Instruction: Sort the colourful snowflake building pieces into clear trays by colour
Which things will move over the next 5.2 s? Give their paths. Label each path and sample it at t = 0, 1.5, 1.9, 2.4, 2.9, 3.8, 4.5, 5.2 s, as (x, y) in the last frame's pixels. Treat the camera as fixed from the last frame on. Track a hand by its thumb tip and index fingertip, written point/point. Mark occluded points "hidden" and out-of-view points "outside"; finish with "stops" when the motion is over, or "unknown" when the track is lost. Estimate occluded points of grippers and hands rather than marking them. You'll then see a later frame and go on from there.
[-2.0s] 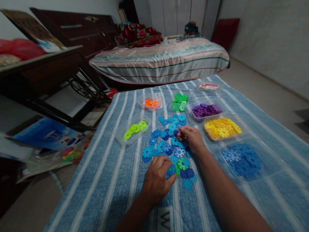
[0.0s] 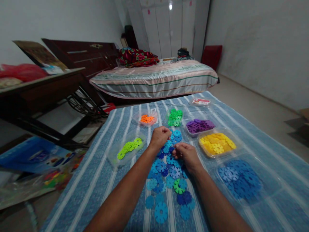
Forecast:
green snowflake piece: (180, 186) (183, 183) (171, 163) hidden hidden hidden hidden hidden
left hand: (172, 133)/(171, 134) (180, 187)/(180, 193) (169, 161)/(169, 168) (171, 122)/(172, 124) (171, 156)/(172, 150) (170, 182)/(166, 167) (167, 164)/(163, 152) (183, 138)/(179, 131)
right hand: (175, 145)/(175, 148) (176, 145)/(175, 148) (175, 145)/(175, 148) (175, 145)/(175, 148) (177, 145)/(176, 148) (177, 147)/(175, 150) (180, 144)/(178, 150) (186, 140)/(181, 146)

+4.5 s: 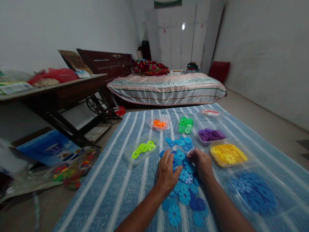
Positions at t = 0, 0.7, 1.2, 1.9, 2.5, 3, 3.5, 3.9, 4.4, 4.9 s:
blue snowflake piece: hidden hidden hidden hidden hidden hidden hidden (177, 175) (204, 171) hidden
left hand: (179, 167)/(175, 155) (194, 144)/(190, 137) (181, 171)/(185, 164) (164, 176)/(167, 171) (156, 170)/(159, 167) (157, 170)/(160, 165) (158, 173)/(161, 168) (159, 173)/(162, 169) (161, 174)/(162, 169) (170, 179)/(168, 170)
right hand: (194, 148)/(190, 154) (199, 145)/(194, 151) (197, 146)/(193, 152) (189, 151)/(188, 158) (189, 152)/(188, 159) (183, 160)/(183, 160) (175, 179)/(176, 167) (179, 172)/(177, 174) (207, 172)/(205, 170) (221, 184)/(217, 182)

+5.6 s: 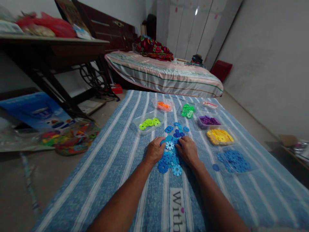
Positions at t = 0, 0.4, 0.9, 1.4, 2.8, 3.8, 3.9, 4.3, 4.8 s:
blue snowflake piece: (176, 141) (186, 142) (231, 151) hidden hidden hidden hidden hidden hidden
right hand: (176, 144)/(177, 143) (189, 139)/(187, 141) (225, 144)/(223, 145) (183, 148)/(181, 149) (189, 142)/(190, 145) (180, 163)/(177, 161) (183, 163)/(181, 162) (191, 156)/(191, 152) (192, 154)/(191, 151)

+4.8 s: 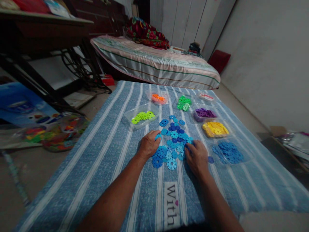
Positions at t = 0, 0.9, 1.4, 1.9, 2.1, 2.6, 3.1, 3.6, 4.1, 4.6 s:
blue snowflake piece: hidden hidden (187, 147) (187, 148) (186, 148) (197, 145) (228, 148) hidden hidden hidden
right hand: (187, 148)/(186, 145) (184, 148)/(186, 144) (185, 147)/(185, 146) (184, 147)/(185, 147) (184, 147)/(184, 147) (195, 142)/(193, 143) (223, 142)/(221, 142) (186, 155)/(184, 151) (187, 153)/(185, 150) (173, 158)/(170, 155)

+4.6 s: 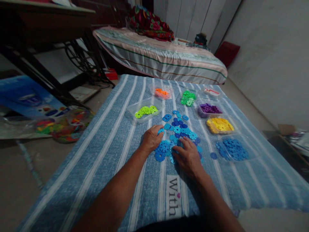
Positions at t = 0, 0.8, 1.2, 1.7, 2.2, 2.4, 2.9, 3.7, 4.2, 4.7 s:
blue snowflake piece: hidden hidden hidden (175, 146) (178, 141) (183, 138) hidden hidden hidden hidden
blue snowflake piece: hidden hidden hidden hidden hidden hidden hidden (164, 147) (173, 143) (238, 143)
right hand: (175, 152)/(172, 149) (174, 150)/(174, 145) (175, 149)/(174, 146) (174, 147)/(175, 142) (180, 142)/(177, 143) (187, 140)/(183, 141) (230, 137)/(229, 136) (164, 153)/(164, 147) (176, 145)/(173, 145) (232, 137)/(232, 137)

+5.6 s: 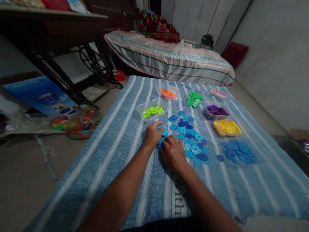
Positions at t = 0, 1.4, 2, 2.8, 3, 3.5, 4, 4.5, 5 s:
blue snowflake piece: hidden (168, 152) (167, 151) (228, 137) hidden hidden hidden hidden hidden
left hand: (163, 127)/(163, 123) (167, 131)/(168, 127) (167, 130)/(168, 128) (165, 129)/(167, 127) (164, 129)/(167, 127) (164, 129)/(166, 127) (167, 131)/(165, 126) (165, 133)/(164, 125) (165, 131)/(165, 126)
right hand: (161, 149)/(161, 146) (198, 150)/(196, 148) (168, 156)/(169, 154) (234, 137)/(232, 140) (240, 140)/(238, 142) (193, 146)/(195, 141) (181, 147)/(179, 145) (186, 128)/(184, 129) (191, 128)/(188, 130)

